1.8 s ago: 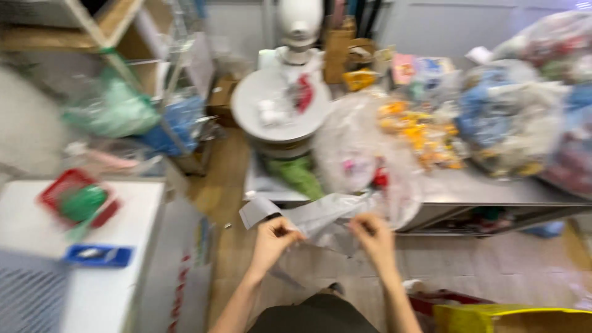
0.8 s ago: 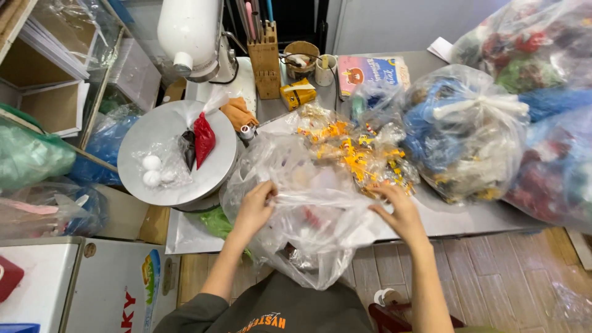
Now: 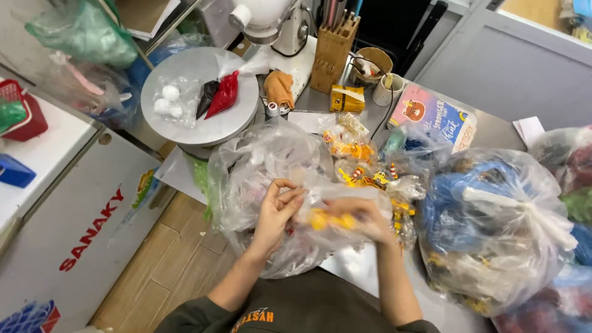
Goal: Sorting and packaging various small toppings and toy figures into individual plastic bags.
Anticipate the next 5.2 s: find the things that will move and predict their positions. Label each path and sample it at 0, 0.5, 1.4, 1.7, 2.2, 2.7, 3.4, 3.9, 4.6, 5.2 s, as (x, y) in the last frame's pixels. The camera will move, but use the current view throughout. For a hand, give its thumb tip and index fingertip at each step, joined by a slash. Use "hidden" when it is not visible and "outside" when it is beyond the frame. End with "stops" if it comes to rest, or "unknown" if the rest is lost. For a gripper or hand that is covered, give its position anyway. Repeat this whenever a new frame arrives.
clear plastic packing bag: (338, 215) (324, 193) (328, 175) (323, 192) (302, 171) (309, 173) (320, 181) (319, 182) (328, 177) (344, 182)
packet of yellow toy signs: (331, 220) (318, 204) hidden hidden hidden hidden hidden hidden hidden hidden
bunch of yellow toy packets: (352, 150) (352, 150) (337, 161) (311, 193) (307, 168) (311, 169) (317, 174) hidden hidden hidden
small yellow toy sign packet: hidden hidden hidden hidden hidden (362, 154) (377, 142) (327, 173) hidden hidden
packet with yellow toy crane: hidden hidden hidden hidden hidden hidden hidden hidden (423, 215) (395, 183)
left hand: (297, 200)/(291, 188) (276, 190)/(273, 183) (297, 173)/(294, 152) (292, 195)/(290, 172) (250, 177)/(241, 153) (257, 178)/(250, 155) (275, 186)/(270, 159) (270, 183)/(265, 156) (290, 175)/(280, 152) (363, 190)/(353, 161)
right hand: (347, 233)/(355, 228) (322, 207)/(313, 177) (344, 172)/(346, 150) (322, 195)/(313, 180) (361, 144)/(365, 126) (366, 153)/(366, 151) (373, 144)/(373, 139) (369, 173)/(373, 156) (451, 225)/(461, 219) (422, 196)/(431, 191)

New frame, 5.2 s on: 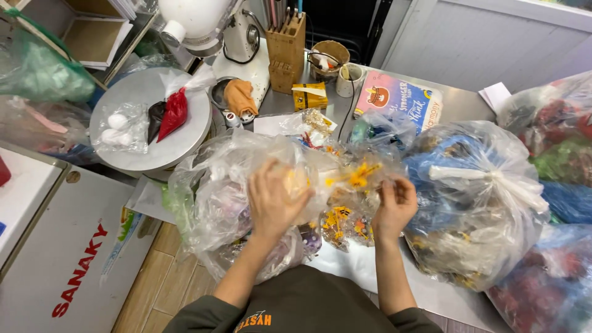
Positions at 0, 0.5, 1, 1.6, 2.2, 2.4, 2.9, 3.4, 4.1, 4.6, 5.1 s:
clear plastic packing bag: (291, 185) (280, 182) (266, 185) (276, 182) (280, 184) (281, 184) (276, 189) (281, 190) (284, 191) (267, 199) (274, 199)
packet with yellow toy crane: (356, 175) (286, 182) hidden hidden hidden hidden hidden hidden hidden hidden hidden
wrapped yellow and black toy trucks: (355, 174) (355, 174) (359, 174) outside (468, 313) stops
packet of yellow toy signs and cones: hidden hidden hidden hidden hidden hidden (354, 178) (376, 162) (279, 194) (255, 212) (260, 212)
empty clear wrapper: hidden hidden hidden hidden hidden hidden hidden hidden hidden (346, 171) (342, 122)
left hand: (313, 189)/(295, 163) (256, 193)/(249, 184) (221, 193)/(212, 185) (235, 179)/(227, 170) (240, 182)/(231, 173) (241, 183)/(233, 173) (240, 199)/(232, 188) (251, 196)/(245, 183) (264, 199)/(252, 179) (215, 191)/(215, 200) (229, 193)/(229, 199)
right hand: (384, 183)/(391, 177) (271, 213)/(266, 204) (357, 183)/(366, 168) outside (453, 304)/(474, 312) (422, 257)/(433, 254) (352, 181)/(350, 174) (377, 170)/(381, 156) (270, 212)/(267, 203) (343, 185)/(358, 164) (363, 128)/(365, 120)

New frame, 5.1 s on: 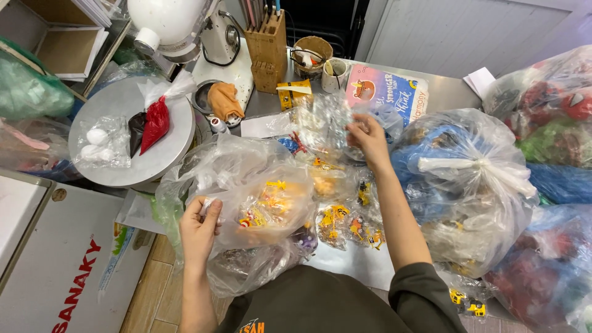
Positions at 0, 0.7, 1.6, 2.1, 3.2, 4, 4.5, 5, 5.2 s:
clear plastic packing bag: (265, 203) (271, 208) (274, 210) (261, 215) (266, 209) (272, 207) (252, 213) stops
empty clear wrapper: (328, 120) (297, 127) (297, 127) (297, 127) (297, 127) hidden hidden hidden hidden
bunch of yellow toy packets: (324, 179) (324, 179) (346, 155) (264, 208) (268, 204) hidden hidden hidden hidden
left hand: (219, 202)/(219, 208) (229, 205)/(228, 210) (237, 208)/(241, 196) (216, 212)/(220, 199) (219, 209)/(219, 198) (226, 206)/(230, 191) (185, 212)/(190, 199) (190, 213)/(197, 200) (192, 212)/(198, 199)
right hand: (351, 124)/(352, 115) (324, 225)/(313, 215) (343, 169)/(342, 150) (274, 209)/(268, 191) (312, 165)/(312, 147) (254, 217)/(248, 211) (311, 154)/(312, 150) (316, 174)/(321, 170) (317, 156)/(321, 150)

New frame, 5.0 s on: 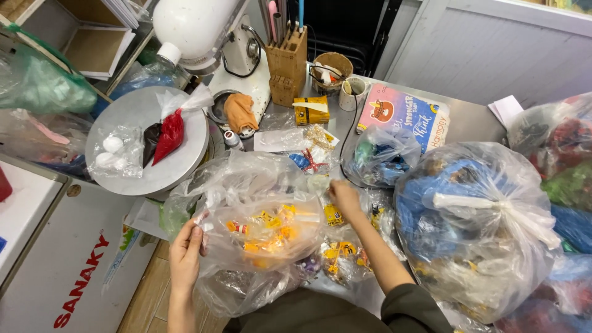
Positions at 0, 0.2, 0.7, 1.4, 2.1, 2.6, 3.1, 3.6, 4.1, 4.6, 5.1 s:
clear plastic packing bag: (264, 231) (265, 231) (266, 233) (268, 231) (277, 232) (282, 230) (286, 225) (284, 235) (277, 222) (285, 229) (284, 229)
small yellow toy pick: hidden hidden hidden (326, 165) (323, 168) (328, 166) (331, 168) (300, 200) hidden hidden hidden
wrapped yellow toy sign: (334, 215) (334, 215) (334, 215) (333, 233) (336, 234) (336, 234) (336, 234) (336, 234) (336, 234) (345, 221) (379, 207)
left hand: (199, 229)/(206, 215) (200, 228)/(207, 214) (203, 228)/(210, 217) (209, 223)/(214, 213) (226, 231)/(232, 221) (233, 229)/(240, 218) (240, 222)/(246, 210) (242, 223)/(243, 207) (215, 213)/(217, 196) (222, 222)/(225, 205) (224, 224)/(227, 207)
right hand: (327, 192)/(332, 188) (330, 174)/(335, 168) (325, 174)/(322, 168) (328, 209)/(326, 198) (325, 173)/(329, 174) (327, 167)/(334, 166) (327, 170)/(332, 177) (284, 219)/(285, 213) (336, 209)/(338, 200) (345, 229)/(355, 209) (384, 207)/(383, 196)

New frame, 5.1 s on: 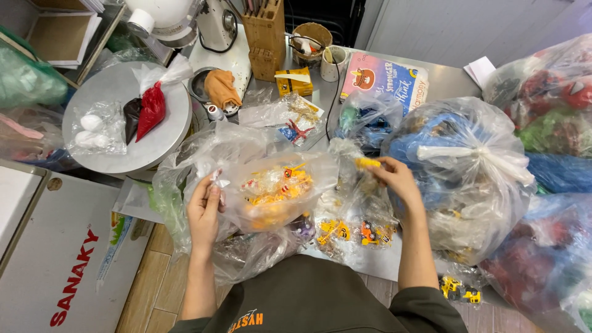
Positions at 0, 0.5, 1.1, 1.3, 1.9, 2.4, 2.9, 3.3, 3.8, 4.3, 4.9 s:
clear plastic packing bag: (278, 190) (279, 190) (269, 191) (270, 190) (272, 190) (274, 200) (268, 202) (271, 199) (273, 201) (274, 192) (278, 199)
wrapped yellow toy sign: (367, 164) (260, 204) hidden hidden hidden hidden hidden hidden hidden hidden hidden
crumpled clear plastic bag: (356, 185) (356, 185) (338, 184) (320, 112) (320, 74) stops
packet of yellow construction signs: (333, 231) (333, 231) (333, 231) (333, 231) (334, 232) (371, 188) (251, 197) (269, 187) hidden hidden hidden
left hand: (217, 188)/(218, 172) (234, 192)/(234, 177) (208, 189)/(207, 172) (208, 187)/(206, 172) (215, 186)/(214, 170) (227, 196)/(224, 181) (222, 195)/(218, 176) (217, 194)/(213, 175) (221, 198)/(218, 179) (229, 193)/(227, 177) (230, 187)/(229, 169)
right hand: (372, 164)/(371, 155) (260, 215)/(245, 202) (338, 164)/(337, 146) (332, 112)/(339, 88) (332, 254)/(336, 216) (371, 204)/(363, 174) (260, 221)/(252, 180) (323, 224)/(332, 201) (354, 195)/(353, 189) (249, 222)/(232, 216) (377, 221)/(382, 214)

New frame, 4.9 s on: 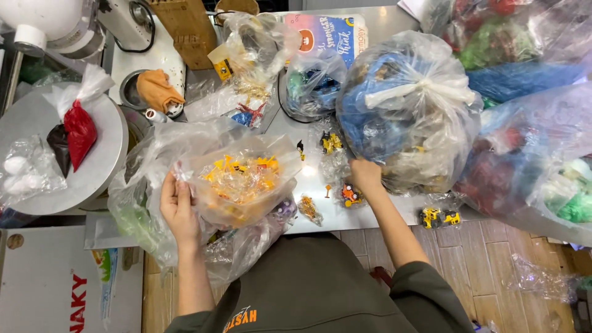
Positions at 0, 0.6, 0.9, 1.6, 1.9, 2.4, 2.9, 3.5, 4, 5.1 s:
yellow toy road sign: hidden hidden hidden (349, 173) (352, 168) (310, 151) hidden hidden hidden hidden
left hand: (185, 182)/(178, 165) (183, 185)/(177, 167) (184, 184)/(178, 166) (190, 188)/(184, 170) (191, 187)/(186, 173) (195, 185)/(189, 170) (193, 192)/(185, 177) (193, 185)/(187, 166) (189, 193)/(184, 175) (195, 194)/(190, 181)
right hand: (350, 174)/(353, 166) (341, 155)/(342, 134) (375, 213)/(365, 188) (350, 176)/(355, 169) (352, 174)/(358, 178) (307, 156)/(302, 151) (293, 162)/(288, 147) (350, 194)/(358, 188) (358, 185)/(357, 183) (348, 179)/(348, 181)

